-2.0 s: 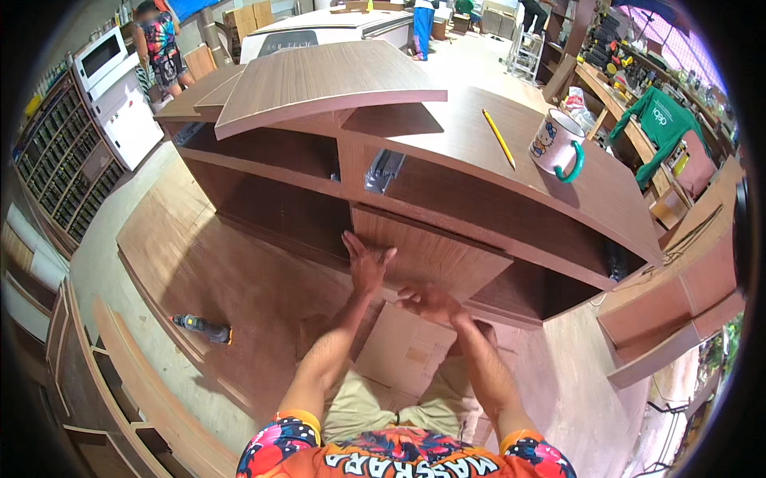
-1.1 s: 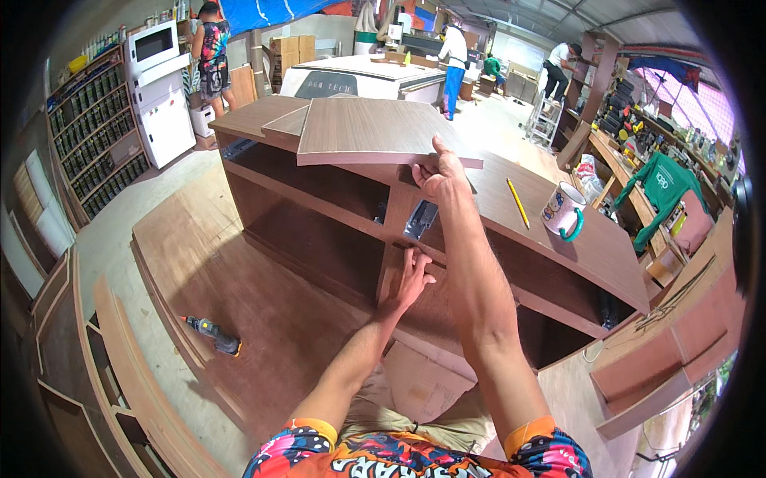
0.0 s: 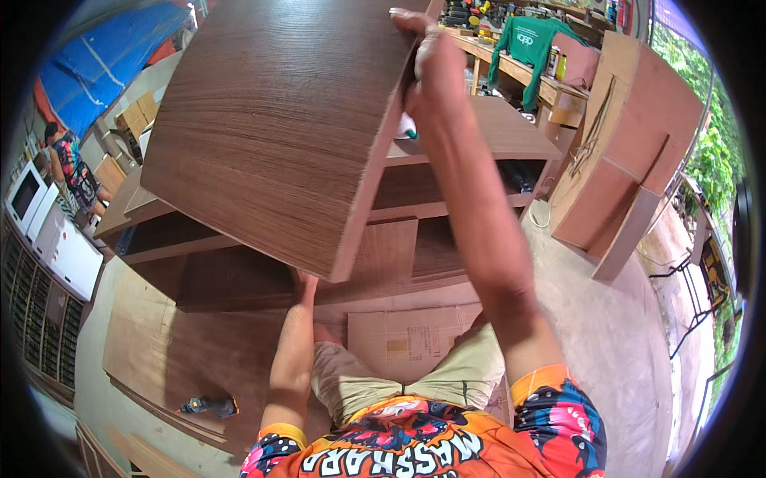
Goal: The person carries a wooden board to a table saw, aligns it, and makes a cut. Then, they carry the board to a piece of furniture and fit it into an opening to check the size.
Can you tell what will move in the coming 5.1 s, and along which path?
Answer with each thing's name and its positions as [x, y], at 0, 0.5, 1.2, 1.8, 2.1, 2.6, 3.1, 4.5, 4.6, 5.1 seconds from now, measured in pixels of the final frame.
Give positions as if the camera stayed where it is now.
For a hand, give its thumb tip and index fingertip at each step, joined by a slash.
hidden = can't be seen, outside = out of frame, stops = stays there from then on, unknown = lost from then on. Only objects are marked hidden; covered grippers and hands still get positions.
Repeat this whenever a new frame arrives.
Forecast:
wood-grain door panel: [287, 131] [512, 163] [531, 271] [522, 301] [516, 302] [512, 301] [503, 292] [470, 256] stops
wood-grain door panel: [375, 253] [344, 279] [358, 263] [363, 262] [364, 263] [367, 257] [368, 253] [352, 253] [349, 251] [357, 251]
left hand: [319, 252]/[303, 237] [329, 248]/[311, 234] [311, 254]/[295, 242] [318, 253]/[299, 243] [324, 254]/[302, 242] [326, 257]/[304, 244] [450, 331]/[463, 295] [438, 243]/[438, 230] [436, 245]/[438, 228] [424, 239]/[413, 211]
right hand: [398, 18]/[390, 19] [661, 145]/[648, 119] [565, 251]/[566, 247] [562, 291]/[564, 284] [562, 298]/[567, 290] [559, 302]/[564, 300] [550, 285]/[551, 288] [515, 214]/[517, 230] [521, 220]/[524, 235] [493, 256]/[515, 248]

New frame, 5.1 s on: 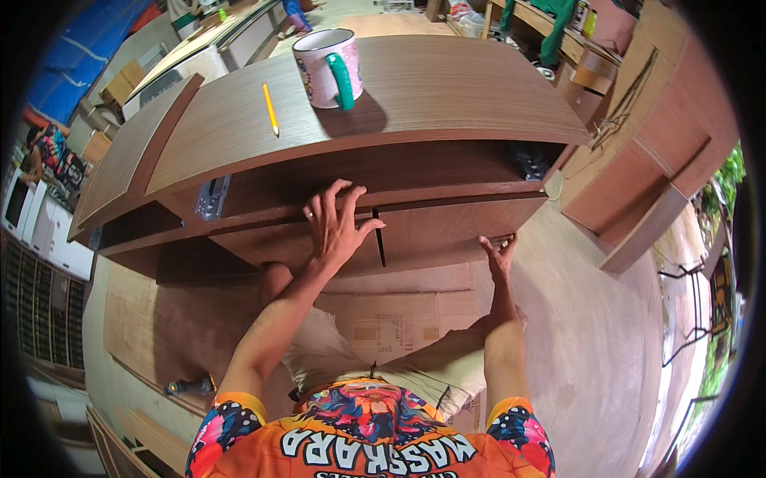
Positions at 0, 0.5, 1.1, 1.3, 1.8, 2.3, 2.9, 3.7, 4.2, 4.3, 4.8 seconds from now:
wood-grain door panel: [293, 243] [292, 249] [287, 246] [289, 243] [285, 244] [296, 245] [292, 248] [308, 252] [313, 253] stops
left hand: [381, 225]/[362, 191] [382, 226]/[358, 190] [378, 225]/[355, 191] [379, 224]/[357, 189] [377, 225]/[354, 192] [382, 226]/[357, 193] [384, 226]/[359, 194] [261, 253]/[224, 256] [261, 259]/[240, 256] stops

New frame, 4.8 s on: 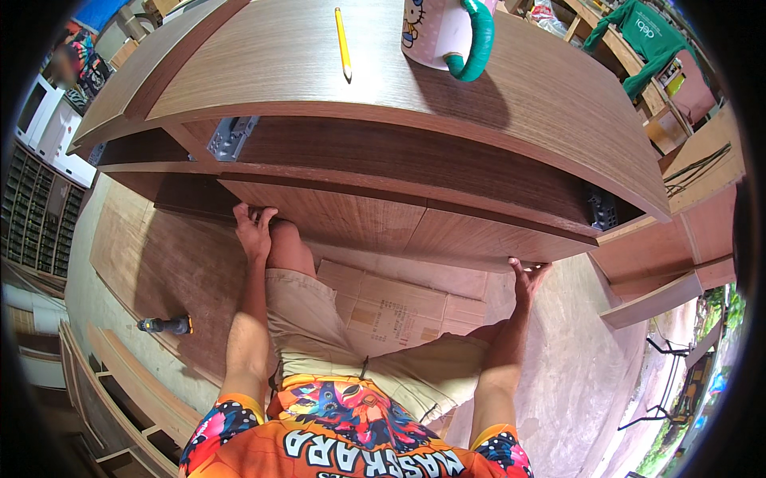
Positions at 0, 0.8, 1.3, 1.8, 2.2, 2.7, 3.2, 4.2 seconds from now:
wood-grain door panel: [497, 241] [496, 243] [495, 239] [493, 236] [492, 235] [481, 241] [475, 230] [473, 223]
left hand: [274, 207]/[253, 206] [271, 206]/[249, 206] [269, 208]/[247, 205] [395, 243]/[386, 242] [421, 213]/[406, 198] [424, 214]/[426, 201] [414, 206]/[411, 193] [416, 211]/[410, 194]

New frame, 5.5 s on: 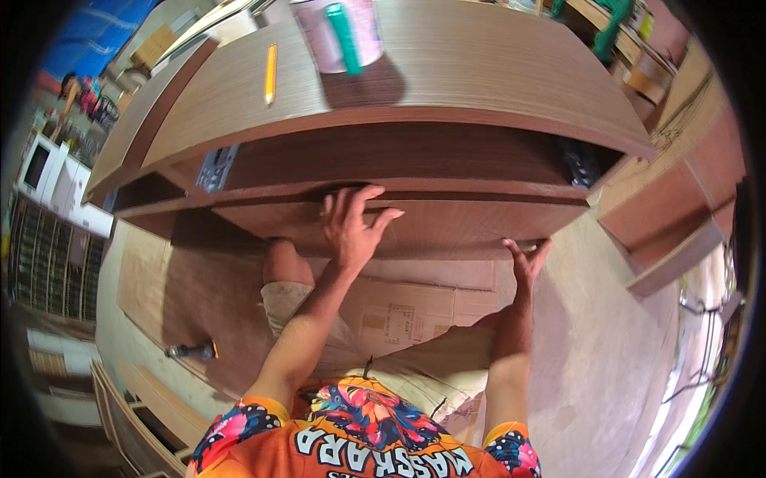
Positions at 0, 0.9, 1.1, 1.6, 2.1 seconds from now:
wood-grain door panel: [479, 227] [470, 227] [470, 223] [472, 242] [481, 274]
left hand: [397, 210]/[378, 192] [388, 213]/[387, 192] [378, 217]/[372, 194] [328, 224]/[308, 200] [345, 274]/[334, 254]
right hand: [505, 240]/[539, 230] [480, 229]/[527, 193] [476, 231]/[512, 194] [500, 249]/[514, 228] [513, 279]/[519, 262]

